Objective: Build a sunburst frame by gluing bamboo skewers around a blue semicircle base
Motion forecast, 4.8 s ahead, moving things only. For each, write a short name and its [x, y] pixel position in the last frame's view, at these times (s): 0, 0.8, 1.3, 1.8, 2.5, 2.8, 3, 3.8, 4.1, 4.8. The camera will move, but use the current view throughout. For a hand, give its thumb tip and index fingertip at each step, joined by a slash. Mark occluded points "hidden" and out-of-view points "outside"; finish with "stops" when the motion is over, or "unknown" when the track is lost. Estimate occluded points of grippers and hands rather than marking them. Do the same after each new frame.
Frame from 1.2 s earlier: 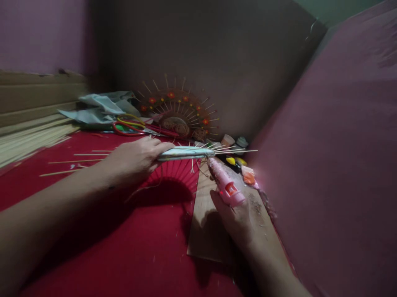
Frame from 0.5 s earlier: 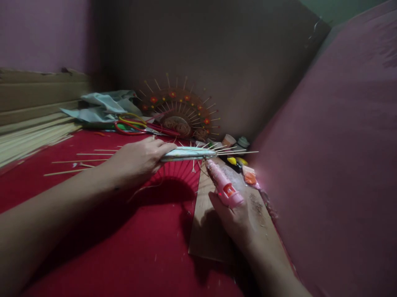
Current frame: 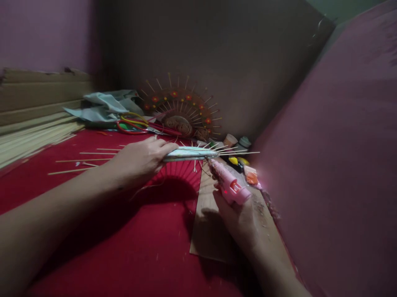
pink hot glue gun: [230, 182] [229, 185] [225, 188] [225, 188] [221, 189] [219, 192] [219, 193] [217, 193] [223, 192] [216, 194]
right hand: [221, 190]/[214, 163] [220, 193]/[210, 169] [217, 197]/[205, 176] [220, 196]/[209, 195] [216, 200]/[202, 188] [212, 199]/[201, 183] [212, 198]/[199, 179] [210, 200]/[200, 187] [216, 198]/[205, 182] [207, 199]/[197, 176]

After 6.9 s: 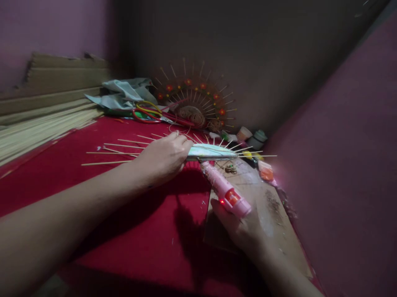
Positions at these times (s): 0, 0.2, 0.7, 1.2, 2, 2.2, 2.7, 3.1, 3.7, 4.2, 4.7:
blue semicircle base with skewers: [202, 151] [201, 151] [201, 152] [202, 153] [202, 155] [202, 154] [203, 154] [203, 153] [207, 146] [218, 147] [221, 151]
pink hot glue gun: [227, 191] [227, 191] [223, 192] [219, 194] [217, 195] [216, 195] [220, 195] [227, 195] [266, 206] hidden hidden
left hand: [184, 155]/[190, 148] [184, 155]/[190, 149] [184, 156]/[189, 152] [184, 157]/[188, 154] [183, 159]/[188, 156] [184, 158]/[188, 156] [184, 157]/[188, 155] [184, 156]/[190, 153] [184, 151]/[195, 141] [191, 151]/[206, 136] [193, 156]/[207, 147]
right hand: [219, 196]/[211, 175] [218, 195]/[208, 174] [214, 199]/[207, 180] [211, 200]/[204, 185] unknown

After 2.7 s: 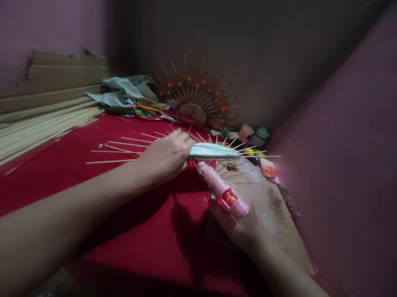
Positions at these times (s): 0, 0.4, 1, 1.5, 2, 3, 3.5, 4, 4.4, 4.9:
blue semicircle base with skewers: [205, 150] [206, 149] [210, 143] [221, 143] [225, 146] [220, 139] [226, 134] [227, 135] [226, 137] [225, 139]
pink hot glue gun: [224, 191] [230, 191] [266, 203] hidden hidden [324, 219] stops
piece of twine: hidden hidden hidden hidden hidden [169, 173] [172, 172] [178, 176] [172, 177] [169, 175]
left hand: [186, 154]/[190, 152] [186, 153]/[192, 150] [186, 147]/[197, 137] [194, 147]/[209, 131] [195, 152]/[210, 143] [194, 153]/[205, 129] [185, 139]/[186, 144] [185, 161]/[185, 169] [182, 141]/[165, 154] [184, 141]/[167, 151]
right hand: [216, 197]/[206, 181] [222, 197]/[211, 189] [268, 207]/[271, 196] [267, 162]/[275, 144] [256, 163]/[267, 141] [247, 142]/[252, 132] [247, 141]/[256, 126] [249, 140]/[255, 133] [249, 142]/[255, 135] [246, 142]/[253, 137]

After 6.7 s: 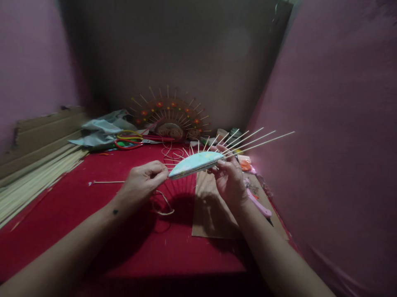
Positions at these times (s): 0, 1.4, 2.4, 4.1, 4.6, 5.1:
blue semicircle base with skewers: [196, 163] [198, 162] [198, 159] [209, 128] [218, 128] [220, 112]
piece of twine: [163, 198] [148, 207] [149, 203] [152, 200] [161, 197] [161, 197]
short bamboo stick: [109, 182] [109, 182] [109, 182] [109, 182] [116, 190] [117, 175]
left hand: [169, 172]/[165, 182] [143, 165]/[149, 163] [169, 172]/[169, 176] [184, 156]/[183, 157] [110, 184]/[111, 187] [108, 179]/[109, 184]
right hand: [220, 162]/[224, 144] [213, 167]/[222, 155] [212, 160]/[218, 150] [209, 134]/[209, 123] [214, 138]/[215, 133] [227, 119]/[219, 116]

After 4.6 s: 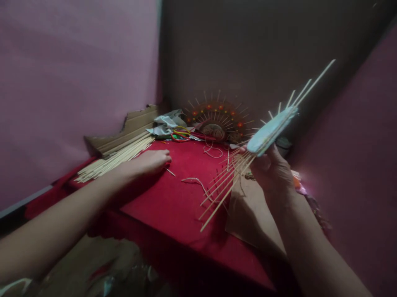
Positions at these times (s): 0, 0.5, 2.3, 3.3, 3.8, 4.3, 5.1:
blue semicircle base with skewers: [272, 132] [280, 116] [236, 130] [237, 146] [243, 148] [240, 158] [232, 158]
short bamboo stick: [169, 171] [172, 159] [235, 126] [250, 137] [259, 143] [255, 157] [234, 155]
left hand: [166, 165]/[166, 167] [166, 161]/[166, 164] [232, 135]/[229, 141] [242, 157]/[242, 162] [253, 154]/[260, 151] [250, 161]/[253, 163] [234, 158]/[236, 158]
right hand: [267, 141]/[267, 137] [286, 124]/[276, 120] [228, 137]/[239, 142] [247, 155]/[255, 158] [251, 154]/[254, 155] [248, 160]/[248, 164] [243, 163]/[243, 166]

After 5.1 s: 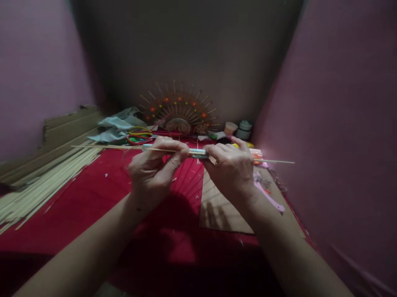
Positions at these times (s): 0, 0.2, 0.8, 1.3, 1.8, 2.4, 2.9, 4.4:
blue semicircle base with skewers: [191, 152] [191, 154] [193, 156] [193, 156] [191, 154] [189, 157] [193, 159] [190, 163]
short bamboo stick: [171, 150] [166, 149] [176, 157] [178, 158] [189, 171] [161, 151] [181, 162] [161, 161]
left hand: [185, 152]/[186, 151] [182, 152]/[184, 150] [192, 163]/[195, 159] [193, 163]/[197, 160] [200, 168]/[206, 171] [174, 151]/[175, 150] [195, 166]/[198, 167] [181, 167]/[182, 166]
right hand: [204, 154]/[205, 157] [204, 155]/[205, 157] [205, 156]/[205, 158] [204, 157]/[205, 160] [206, 156]/[206, 161] [206, 158]/[207, 164] [205, 160]/[206, 166] [196, 166]/[197, 163]

